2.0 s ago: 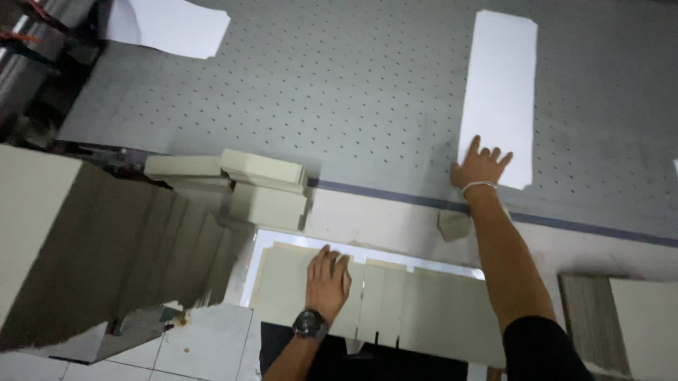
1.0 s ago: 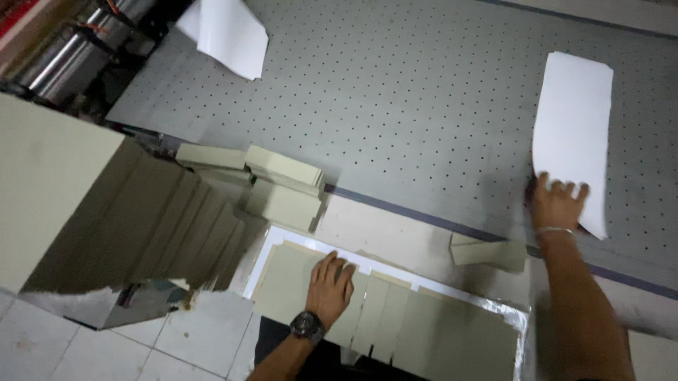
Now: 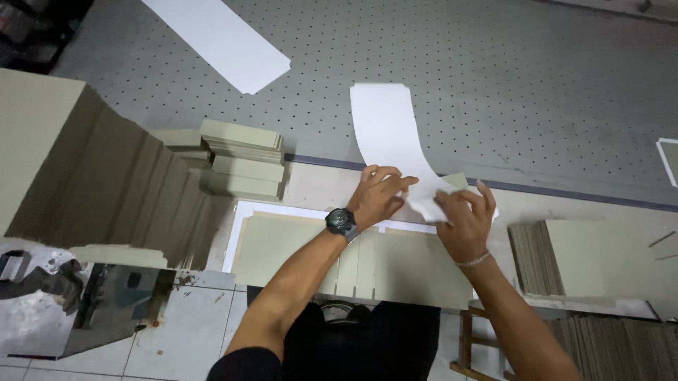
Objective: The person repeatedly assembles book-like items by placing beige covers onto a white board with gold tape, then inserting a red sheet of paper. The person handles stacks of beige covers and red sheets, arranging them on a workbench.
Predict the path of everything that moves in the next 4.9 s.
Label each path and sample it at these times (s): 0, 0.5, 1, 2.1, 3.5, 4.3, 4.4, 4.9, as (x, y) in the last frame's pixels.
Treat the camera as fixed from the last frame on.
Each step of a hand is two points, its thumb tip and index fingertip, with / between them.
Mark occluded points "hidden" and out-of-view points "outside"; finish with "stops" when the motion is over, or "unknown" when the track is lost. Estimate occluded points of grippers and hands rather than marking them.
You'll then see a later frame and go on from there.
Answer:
red cover sheet with white back: (394, 150) (453, 234) (443, 226) (364, 269) (356, 266) stops
left hand: (401, 200)/(417, 181) (346, 188)/(367, 168) (295, 175)/(292, 157) (259, 228)/(240, 225) (255, 225)/(240, 227) (300, 236)/(283, 212) stops
right hand: (441, 201)/(435, 192) (539, 331)/(586, 323) (591, 253)/(630, 263) (478, 273)/(483, 262) (456, 259)/(464, 248) (307, 256)/(321, 230) (327, 253)/(344, 229) (385, 256)/(406, 234)

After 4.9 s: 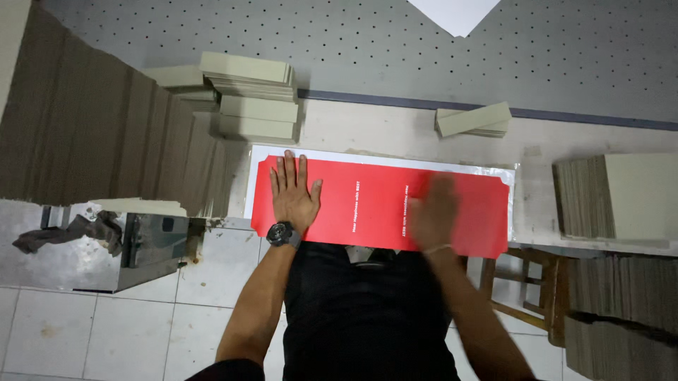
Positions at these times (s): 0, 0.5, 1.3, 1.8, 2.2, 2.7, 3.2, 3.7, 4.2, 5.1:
red cover sheet with white back: (380, 206) (380, 206) (382, 204) (398, 149) (409, 43) (537, 41) stops
narrow beige spine strip: hidden hidden hidden hidden hidden hidden hidden (470, 113) (398, 197) (370, 216)
narrow beige spine strip: hidden hidden hidden hidden hidden hidden hidden (470, 111) (399, 195) (393, 216)
left hand: (321, 181)/(303, 156) (322, 180)/(304, 156) (280, 229)/(294, 205) (256, 146)/(252, 135) outside (296, 13)/outside (385, 100)/(384, 85) (376, 144)/(374, 131) (400, 210)/(394, 204) (371, 235)/(355, 222)
right hand: (411, 199)/(435, 175) (349, 195)/(369, 168) (489, 245)/(484, 225) (551, 180)/(552, 161) (589, 44)/(603, 59) (471, 128)/(469, 95) (473, 126)/(469, 105) (477, 124)/(478, 98) (402, 198)/(399, 187) (389, 217)/(409, 195)

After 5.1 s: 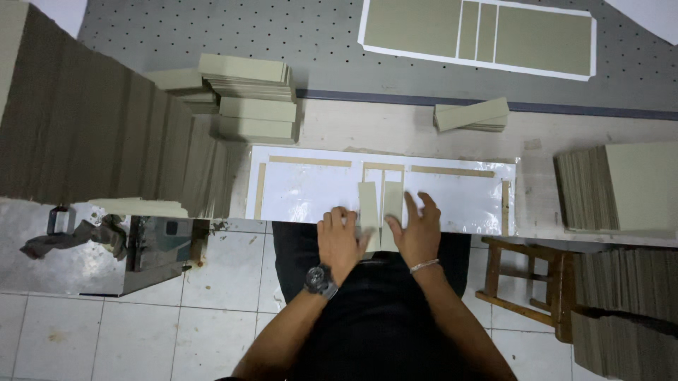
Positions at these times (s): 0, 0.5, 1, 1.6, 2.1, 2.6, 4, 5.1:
narrow beige spine strip: (369, 215) (373, 205) (371, 202) stops
narrow beige spine strip: (392, 215) (393, 205) (389, 203) stops
beige cover board: hidden hidden hidden (673, 188) (668, 184) (677, 206) (386, 217) (288, 198)
beige cover board: hidden hidden hidden hidden hidden (671, 208) (388, 220) (460, 211)
left hand: (370, 234)/(354, 221) (370, 246)/(374, 196) (370, 247)/(375, 193) (605, 241)/(613, 192) (589, 147)/(573, 140) (598, 152)/(600, 142) (360, 181)/(358, 174) (266, 227)/(258, 234)
right hand: (387, 215)/(407, 193) (385, 211)/(395, 185) (383, 212)/(400, 178) (641, 250)/outside (636, 229)/(650, 201) outside (415, 226)/(414, 224) (470, 240)/(477, 237)

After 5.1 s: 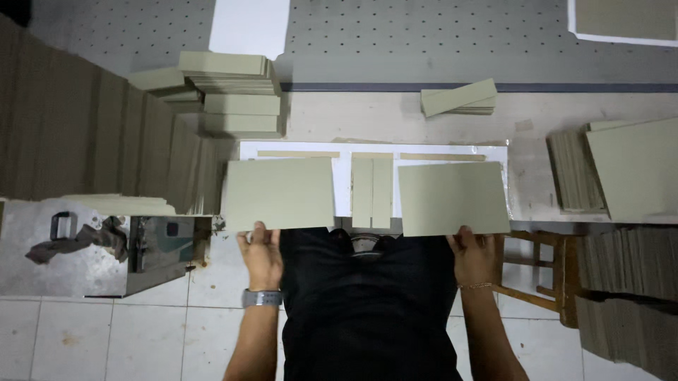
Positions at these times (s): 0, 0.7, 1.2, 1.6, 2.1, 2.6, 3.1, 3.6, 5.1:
red cover sheet with white back: (250, 25) (250, 25) (250, 25) (250, 25) (250, 25) (250, 25) (250, 25) outside (451, 96)
beige cover board: (280, 194) (297, 196) stops
beige cover board: (453, 198) (444, 194) stops
left hand: (258, 223)/(251, 231) (278, 222)/(270, 233) (280, 219)/(272, 229) (282, 217)/(275, 229) (292, 195)/(281, 187) (322, 172)/(313, 164) (321, 170)/(313, 163) (316, 166)/(309, 158) (339, 108)/(355, 74)
right hand: (464, 226)/(471, 223) (455, 225)/(453, 231) (332, 203)/(339, 176) (335, 203)/(342, 176) (349, 142)/(360, 108) (318, 81)/(328, 49) (360, 44)/outside (353, 75)/(366, 37) (643, 143)/outside

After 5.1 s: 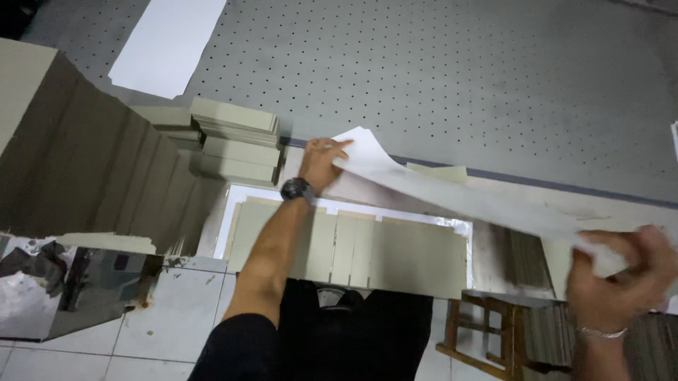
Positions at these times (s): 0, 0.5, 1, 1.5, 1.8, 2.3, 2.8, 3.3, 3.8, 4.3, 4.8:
red cover sheet with white back: (466, 199) (435, 208) (379, 275) (354, 261) (356, 257) (353, 253) stops
left hand: (334, 168)/(353, 142) (274, 165)/(263, 137) (251, 236)/(230, 235) (247, 219)/(232, 216) (252, 217)/(235, 214) (247, 218)/(234, 222) (248, 217)/(229, 214) (243, 218)/(224, 210) (296, 221)/(280, 196) stops
right hand: (589, 244)/(636, 237) (598, 221)/(598, 225) (514, 276)/(528, 260) (478, 266)/(484, 251) (475, 262)/(483, 248) (463, 256)/(468, 241) (452, 253)/(461, 238) (454, 251)/(464, 240) (308, 245)/(328, 217) (336, 244)/(354, 219) (382, 247)/(405, 228)

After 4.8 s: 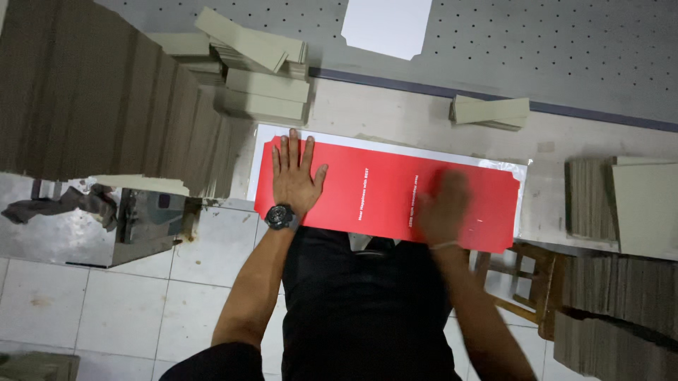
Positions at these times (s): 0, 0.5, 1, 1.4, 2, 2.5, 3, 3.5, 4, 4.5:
red cover sheet with white back: (388, 195) (388, 195) (388, 195) (390, 196) (428, 146) outside outside (399, 25) stops
narrow beige spine strip: hidden hidden hidden hidden (417, 143) outside outside (389, 21) stops
narrow beige spine strip: hidden hidden hidden hidden (444, 146) outside outside (412, 17) stops
beige cover board: hidden hidden hidden hidden (335, 139) outside outside (330, 12) stops
beige cover board: hidden hidden hidden hidden (511, 169) outside (435, 14) (466, 44) stops
left hand: (327, 165)/(312, 137) (329, 165)/(315, 137) (322, 212)/(313, 174) (290, 212)/(304, 192) (280, 123)/(282, 110) outside outside outside (445, 44)/(452, 16) (349, 168)/(349, 152)
right hand: (420, 193)/(446, 172) (358, 184)/(381, 155) (411, 220)/(444, 188) (489, 243)/(489, 220) (588, 188)/(595, 159) outside outside (515, 22)/(536, 8) (497, 128)/(495, 105) (499, 127)/(509, 94)

